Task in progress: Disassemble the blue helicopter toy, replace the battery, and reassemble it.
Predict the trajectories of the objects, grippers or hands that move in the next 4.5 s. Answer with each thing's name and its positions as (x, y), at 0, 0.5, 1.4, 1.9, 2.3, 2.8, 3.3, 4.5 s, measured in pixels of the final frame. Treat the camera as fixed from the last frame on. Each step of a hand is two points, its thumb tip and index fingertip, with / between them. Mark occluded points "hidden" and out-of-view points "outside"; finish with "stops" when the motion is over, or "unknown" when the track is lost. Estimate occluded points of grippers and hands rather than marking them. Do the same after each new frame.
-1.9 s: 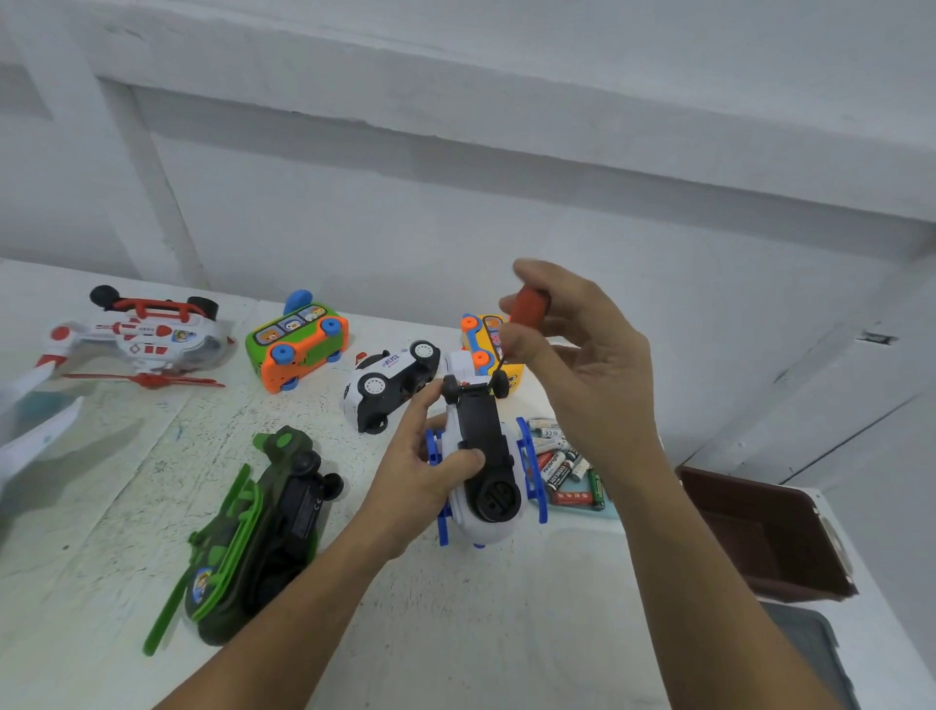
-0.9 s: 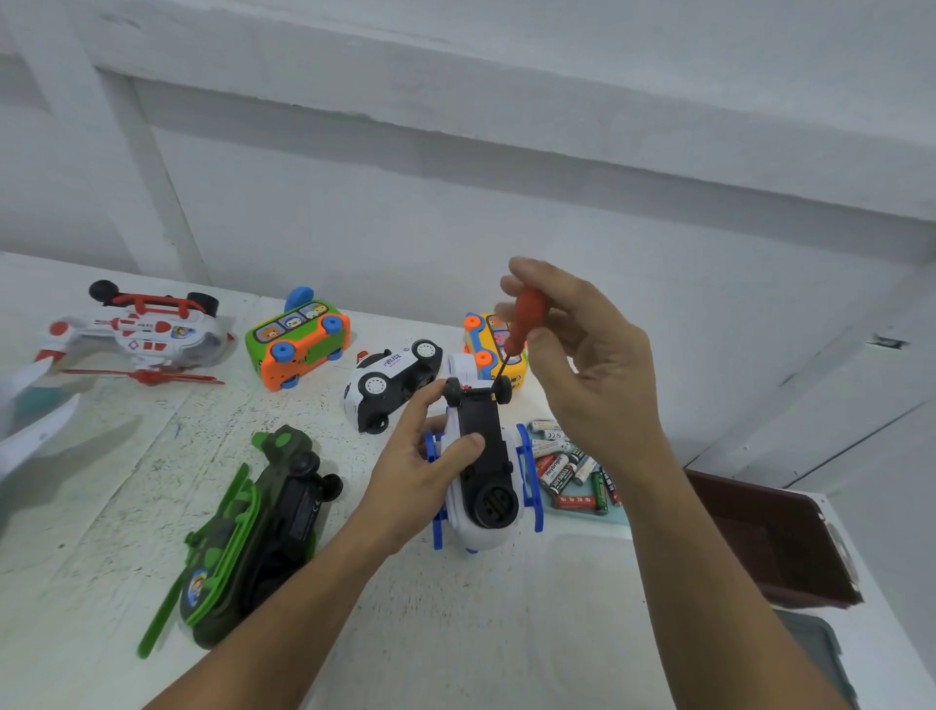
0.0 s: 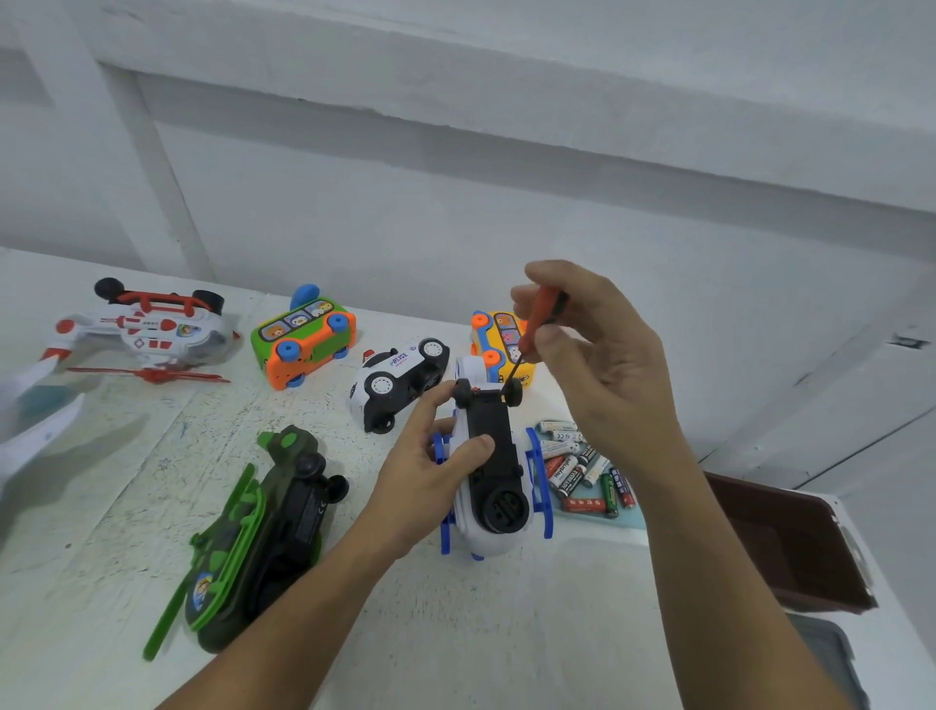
blue and white toy helicopter: (491, 471) (491, 471) (497, 489) (499, 514) (508, 542) (547, 576) (578, 588) (616, 577)
red-handled screwdriver: (537, 322) (577, 322) (573, 328) (604, 371) (648, 420) (751, 486) (778, 484) (818, 485)
left hand: (485, 428)/(463, 375) (482, 431)/(463, 377) (494, 443)/(475, 382) (482, 453)/(485, 416) (497, 478)/(499, 426) (551, 499)/(565, 440) (605, 507)/(629, 455) (636, 491)/(637, 434)
right hand: (544, 330)/(534, 270) (531, 363)/(603, 252) (537, 367)/(575, 265) (561, 412)/(611, 302) (589, 457)/(664, 352) (660, 491)/(806, 434) (703, 499)/(813, 423) (730, 497)/(856, 431)

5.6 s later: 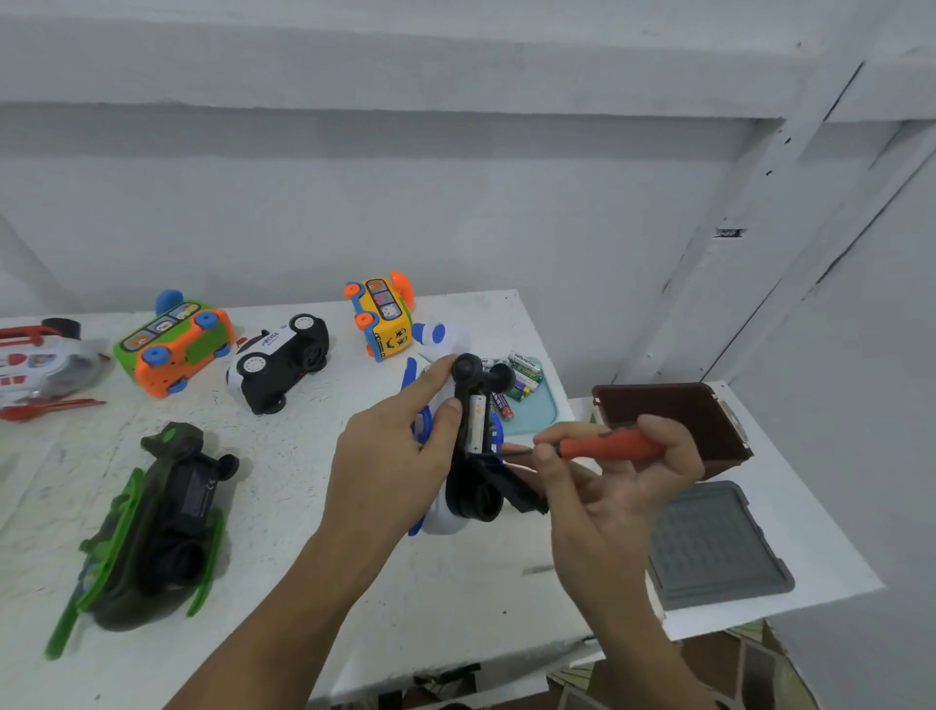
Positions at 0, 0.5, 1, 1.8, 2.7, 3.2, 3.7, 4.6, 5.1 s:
blue and white toy helicopter: (462, 447) (457, 450) (456, 455) (455, 457) (449, 448) (460, 452) (463, 452) (372, 428) (362, 430)
red-handled screwdriver: (588, 447) hidden (620, 502) hidden (515, 319) (561, 363) (566, 354) (443, 290) (419, 323)
white AA battery: hidden hidden (491, 444) hidden (502, 485) stops
white AA battery: hidden hidden hidden (455, 428) (470, 425) (495, 471) (527, 506) stops
left hand: (447, 391)/(449, 341) (438, 398)/(436, 347) (454, 397)/(461, 346) (433, 400)/(435, 352) (442, 396)/(443, 351) (464, 394)/(481, 351) (464, 385)/(479, 342) (345, 386)/(325, 348) (347, 407)/(324, 360)
right hand: (547, 452)/(623, 422) (539, 462)/(625, 467) (588, 461)/(667, 451) (525, 373)/(595, 320) (540, 361)/(593, 295) (556, 410)/(595, 342) (539, 395)/(584, 338) (483, 313)/(447, 281) (472, 340)/(455, 333)

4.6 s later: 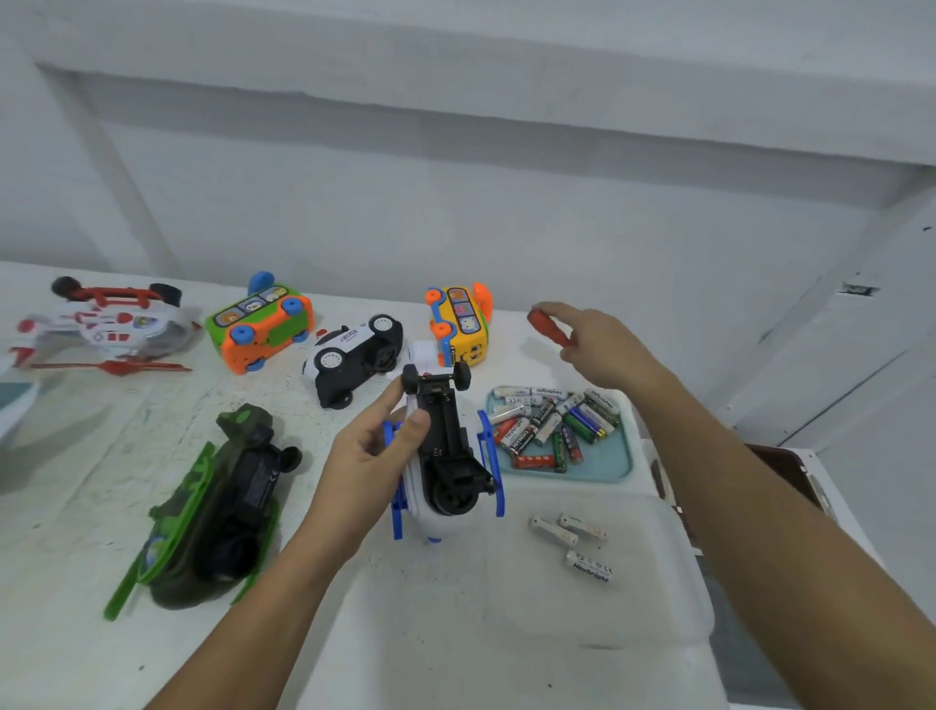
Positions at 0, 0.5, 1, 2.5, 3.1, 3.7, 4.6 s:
red-handled screwdriver: (551, 329) (509, 353) (477, 355) stops
silver-white AA battery: hidden hidden hidden (466, 404) (436, 429) (432, 442) (433, 443)
left hand: (422, 406)/(410, 365) (417, 425)/(403, 372) (417, 444)/(406, 385) (419, 435)/(405, 386) (418, 438)/(408, 389) (418, 438)/(415, 391) (412, 447)/(415, 397)
right hand: (569, 344)/(535, 304) (549, 368)/(531, 357) (551, 378)/(529, 384) (459, 398)/(456, 376) (431, 419)/(435, 415) (434, 427)/(434, 419) (437, 404)/(441, 404)

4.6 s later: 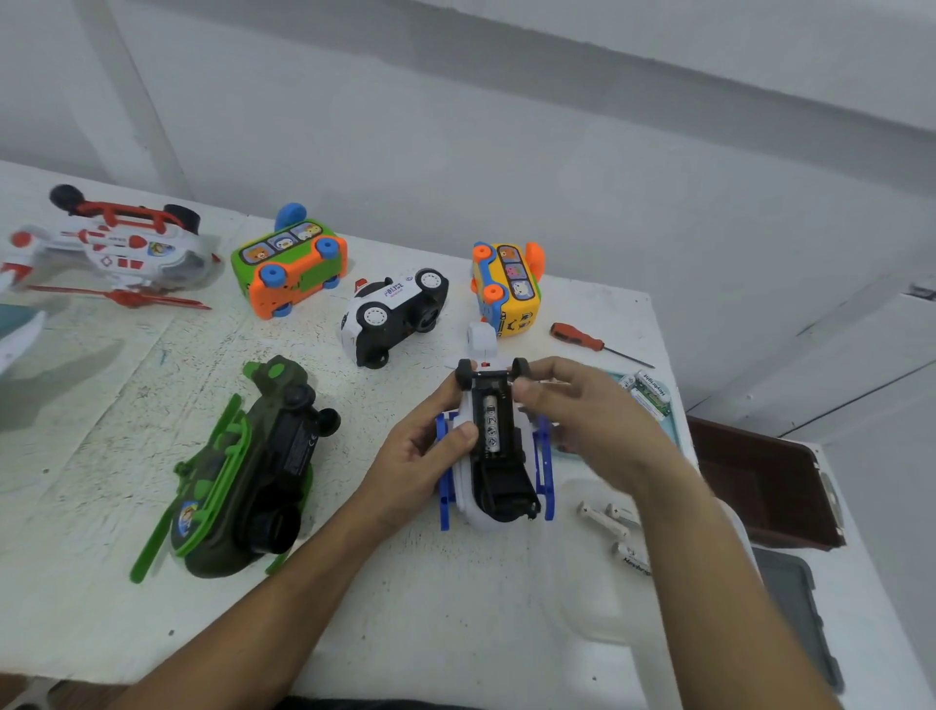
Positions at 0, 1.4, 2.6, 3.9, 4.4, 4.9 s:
white AA battery with orange print: hidden (556, 362) (491, 423) stops
white AA battery with orange print: hidden hidden hidden (550, 372) (549, 352) (524, 416)
right hand: (505, 383)/(504, 382) (560, 343)/(559, 335) (497, 405)/(500, 395) (551, 374)/(549, 365) (557, 359)/(554, 351) (520, 426)/(528, 413)

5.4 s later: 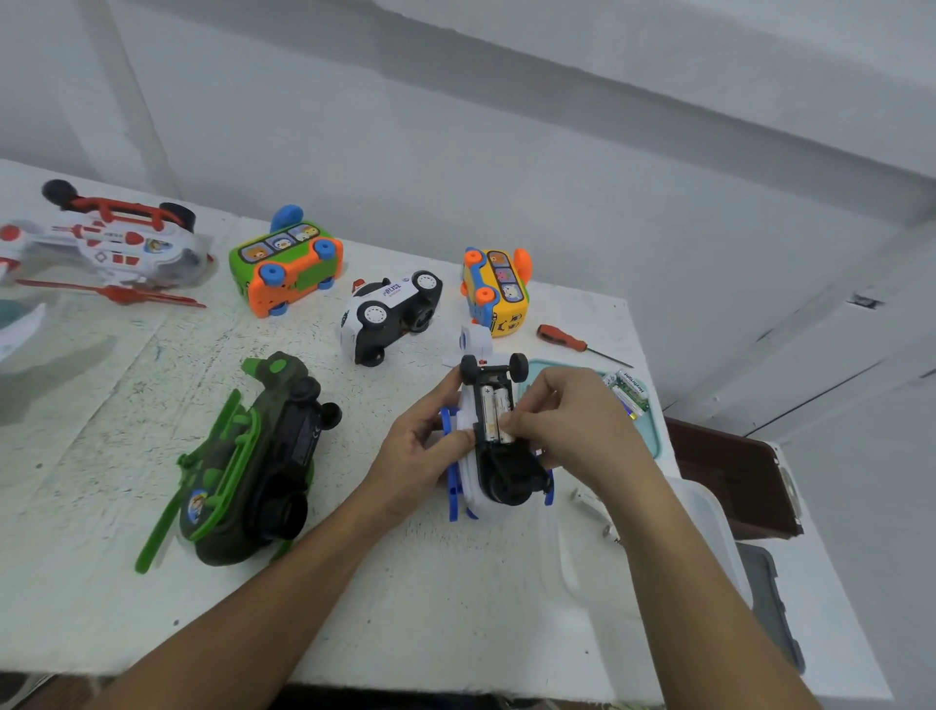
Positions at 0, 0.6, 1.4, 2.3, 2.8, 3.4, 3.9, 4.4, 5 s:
red-handled screwdriver: (575, 344) (575, 344) (575, 344) (575, 344) (570, 331) (629, 278) (624, 295) (620, 297) (598, 292)
left hand: (463, 427)/(464, 363) (465, 422)/(459, 359) (459, 429)/(462, 372) (493, 433)/(472, 359) (492, 429)/(472, 357) (483, 422)/(466, 355) stops
right hand: (498, 417)/(515, 413) (543, 477)/(531, 432) (499, 394)/(496, 372) (516, 405)/(509, 364) (574, 337)/(567, 333) (574, 299)/(617, 231) (561, 318)/(595, 258) (562, 317)/(603, 259) (587, 285)/(588, 260)

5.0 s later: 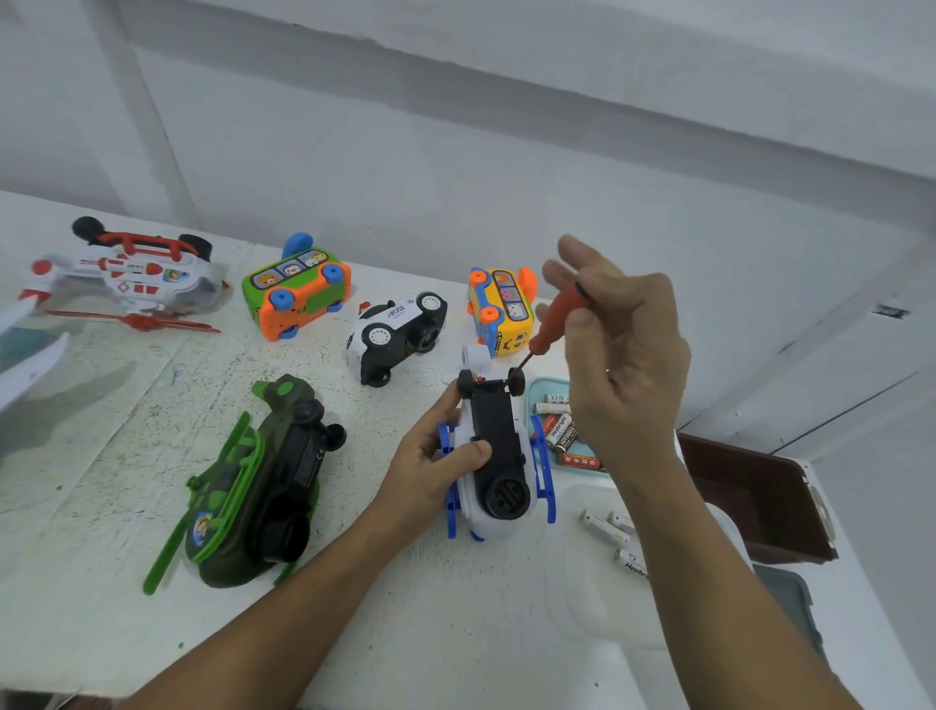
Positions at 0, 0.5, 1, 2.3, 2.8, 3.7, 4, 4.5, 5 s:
red-handled screwdriver: (553, 322) (536, 326) (529, 332) (542, 330) (541, 330) (605, 293) (638, 328) (625, 367) (626, 369)
left hand: (483, 437)/(466, 371) (482, 439)/(462, 376) (487, 439)/(469, 378) (482, 440)/(466, 381) (478, 440)/(464, 378) (477, 441)/(465, 376) (476, 441)/(472, 380) (474, 446)/(480, 386) (475, 444)/(472, 379)
right hand: (578, 306)/(576, 281) (557, 294)/(560, 290) (548, 290)/(551, 283) (560, 299)/(568, 291) (540, 317)/(576, 299) (582, 301)/(645, 252) (631, 333)/(661, 322) (622, 379)/(622, 367) (633, 372)/(633, 357)

